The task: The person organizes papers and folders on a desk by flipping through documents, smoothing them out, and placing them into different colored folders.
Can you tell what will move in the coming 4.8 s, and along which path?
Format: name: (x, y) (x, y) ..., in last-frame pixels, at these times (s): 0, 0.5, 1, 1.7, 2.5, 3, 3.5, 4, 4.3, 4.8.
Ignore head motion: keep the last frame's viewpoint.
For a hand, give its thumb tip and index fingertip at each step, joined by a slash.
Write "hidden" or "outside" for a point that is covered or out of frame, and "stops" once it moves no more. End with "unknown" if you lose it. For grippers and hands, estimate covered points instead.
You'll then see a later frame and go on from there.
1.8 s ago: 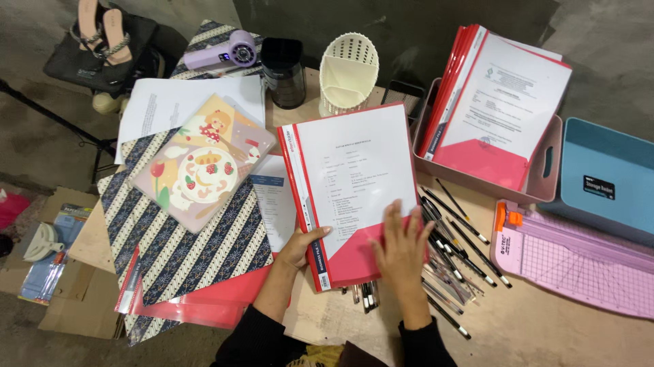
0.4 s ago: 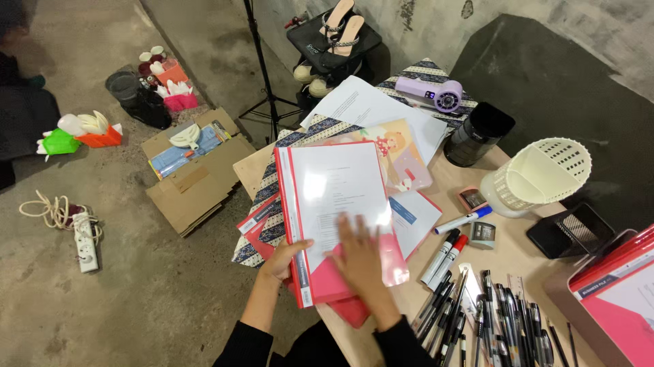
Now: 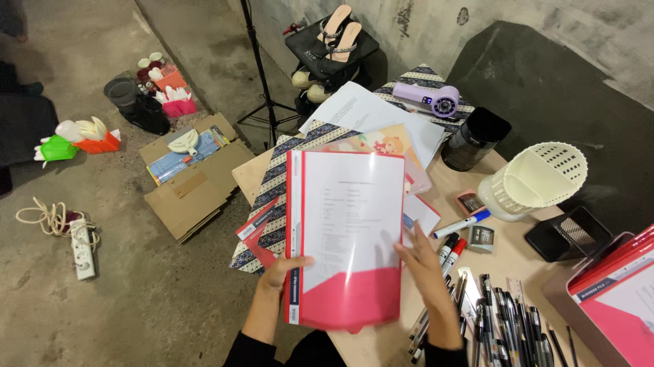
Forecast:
red clear-front folder with document: (345, 239) (456, 286) (503, 331) outside outside (578, 347) (584, 357) (583, 340) (590, 341) (576, 326)
left hand: (310, 263)/(322, 241) (396, 281)/(391, 236) (472, 355)/(486, 334) outside (509, 333)/(512, 313) (506, 332)/(510, 315) (504, 334)/(508, 314) (508, 326)/(511, 311) (509, 323)/(513, 306) (507, 320)/(508, 304)
right hand: (398, 246)/(412, 223) (468, 346)/(471, 324) outside/(509, 356) outside outside outside (513, 363)/(569, 361) outside (472, 345)/(523, 334) outside

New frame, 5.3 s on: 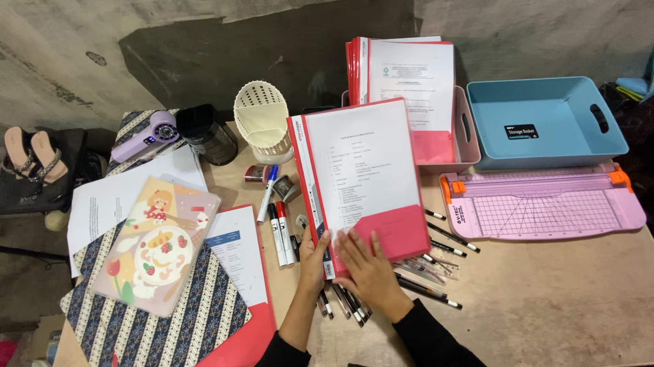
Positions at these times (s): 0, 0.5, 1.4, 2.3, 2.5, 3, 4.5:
red clear-front folder with document: (359, 188) (344, 190) (367, 211) (356, 209) (362, 215) (374, 258) (384, 250)
left hand: (327, 231)/(324, 215) (318, 228)/(316, 211) (321, 235)/(322, 216) (496, 358)/(515, 360) (459, 366)/(498, 359) (351, 192)/(352, 166) (292, 187)/(315, 198)
right hand: (334, 282)/(337, 240) (377, 252)/(397, 213) (412, 221)/(429, 197) (394, 196)/(395, 179) (405, 205)/(405, 186) (417, 230)/(412, 205) (426, 221)/(422, 202)

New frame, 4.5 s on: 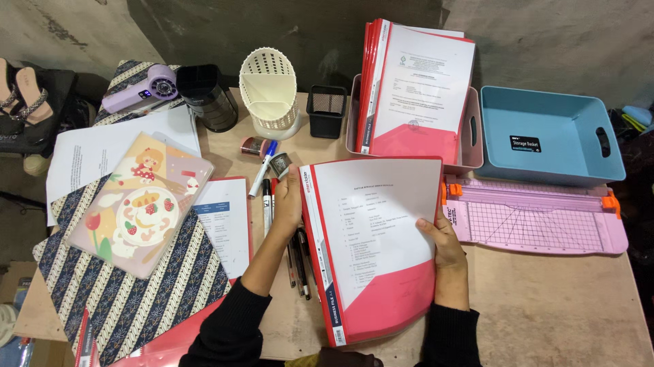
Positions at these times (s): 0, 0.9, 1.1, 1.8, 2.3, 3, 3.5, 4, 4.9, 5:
red clear-front folder with document: (373, 245) (377, 229) (383, 217) (398, 196) (397, 200) (393, 198) (396, 196) (395, 203) (385, 196) (380, 195)
left hand: (290, 168)/(311, 183) (313, 188)/(333, 192) (320, 195)/(336, 197) (320, 238)/(331, 232) (321, 242)/(331, 236) (324, 245)/(316, 225) (361, 265)/(341, 232) (397, 285)/(368, 245) (343, 231)/(324, 197) (341, 230)/(323, 197)
right hand: (419, 222)/(418, 201) (423, 212)/(423, 193) (426, 210)/(430, 190) (438, 204)/(443, 190) (441, 210)/(444, 190) (419, 224)/(425, 198) (421, 224)/(429, 198) (425, 225)/(432, 200) (437, 209)/(471, 191) (430, 211)/(458, 190)

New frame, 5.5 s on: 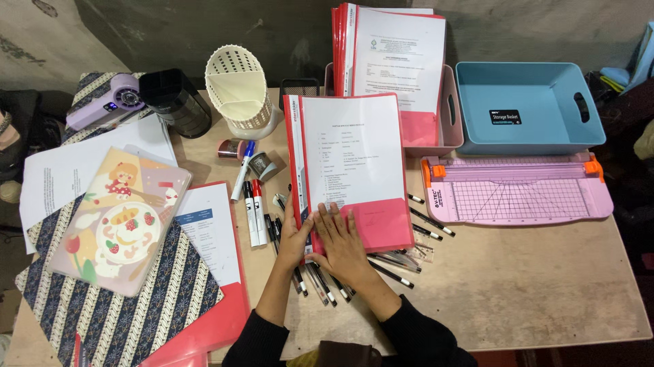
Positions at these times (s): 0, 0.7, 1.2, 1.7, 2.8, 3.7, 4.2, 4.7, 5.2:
right hand: (305, 256)/(319, 210) (368, 213)/(397, 182) (323, 241)/(336, 201) (361, 216)/(387, 183) (350, 222)/(369, 186) (356, 222)/(379, 186) (350, 224)/(374, 187) (383, 207)/(407, 181) (408, 208)/(411, 201)

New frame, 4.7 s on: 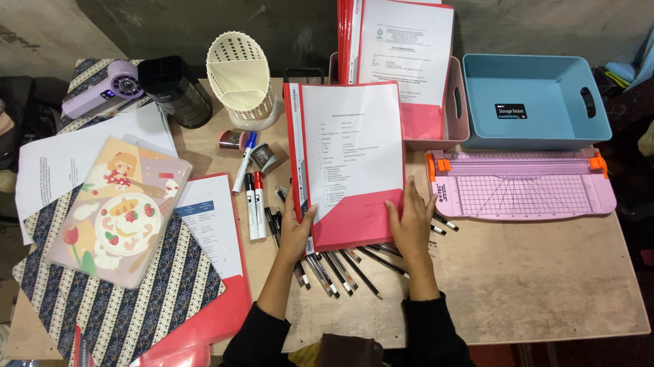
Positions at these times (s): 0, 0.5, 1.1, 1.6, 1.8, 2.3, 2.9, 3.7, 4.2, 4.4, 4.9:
red clear-front folder with document: (345, 166) (356, 172) (360, 178) (370, 182) (386, 169) (395, 165) (396, 165) (402, 173) (404, 170) (402, 172) (394, 181)
left hand: (315, 206)/(296, 182) (320, 209)/(301, 183) (346, 238)/(336, 202) (362, 262)/(366, 234) (340, 236)/(346, 223) (311, 211)/(304, 197) (301, 212)/(275, 194) (329, 221)/(319, 194) (333, 222)/(317, 194) (310, 211)/(278, 190) (339, 261)/(346, 231)
right hand: (386, 202)/(412, 176) (411, 203)/(414, 196) (414, 200)/(409, 192) (411, 201)/(419, 192) (415, 203)/(427, 190) (424, 203)/(438, 183) (418, 200)/(426, 187) (359, 223)/(370, 190) (418, 204)/(452, 185) (428, 203)/(462, 188) (466, 201)/(462, 189)

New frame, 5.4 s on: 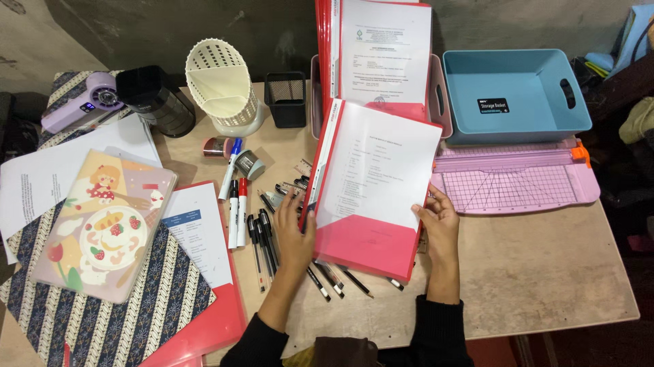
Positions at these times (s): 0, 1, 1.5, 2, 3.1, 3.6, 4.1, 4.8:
red clear-front folder with document: (371, 188) (345, 187) (341, 183) (367, 207) (357, 208) (464, 187) (585, 251) (562, 258)
left hand: (310, 213)/(299, 193) (300, 213)/(295, 199) (298, 214)/(293, 198) (306, 224)/(305, 212) (293, 228)/(290, 212) (372, 227)/(372, 204) (461, 260)/(474, 237) (445, 248)/(449, 226)
right hand: (414, 205)/(426, 185) (311, 251)/(318, 215) (351, 218)/(369, 187) (390, 194)/(395, 171) (416, 207)/(415, 197) (455, 249)/(459, 232) (526, 274)/(535, 271) (531, 274)/(534, 273)

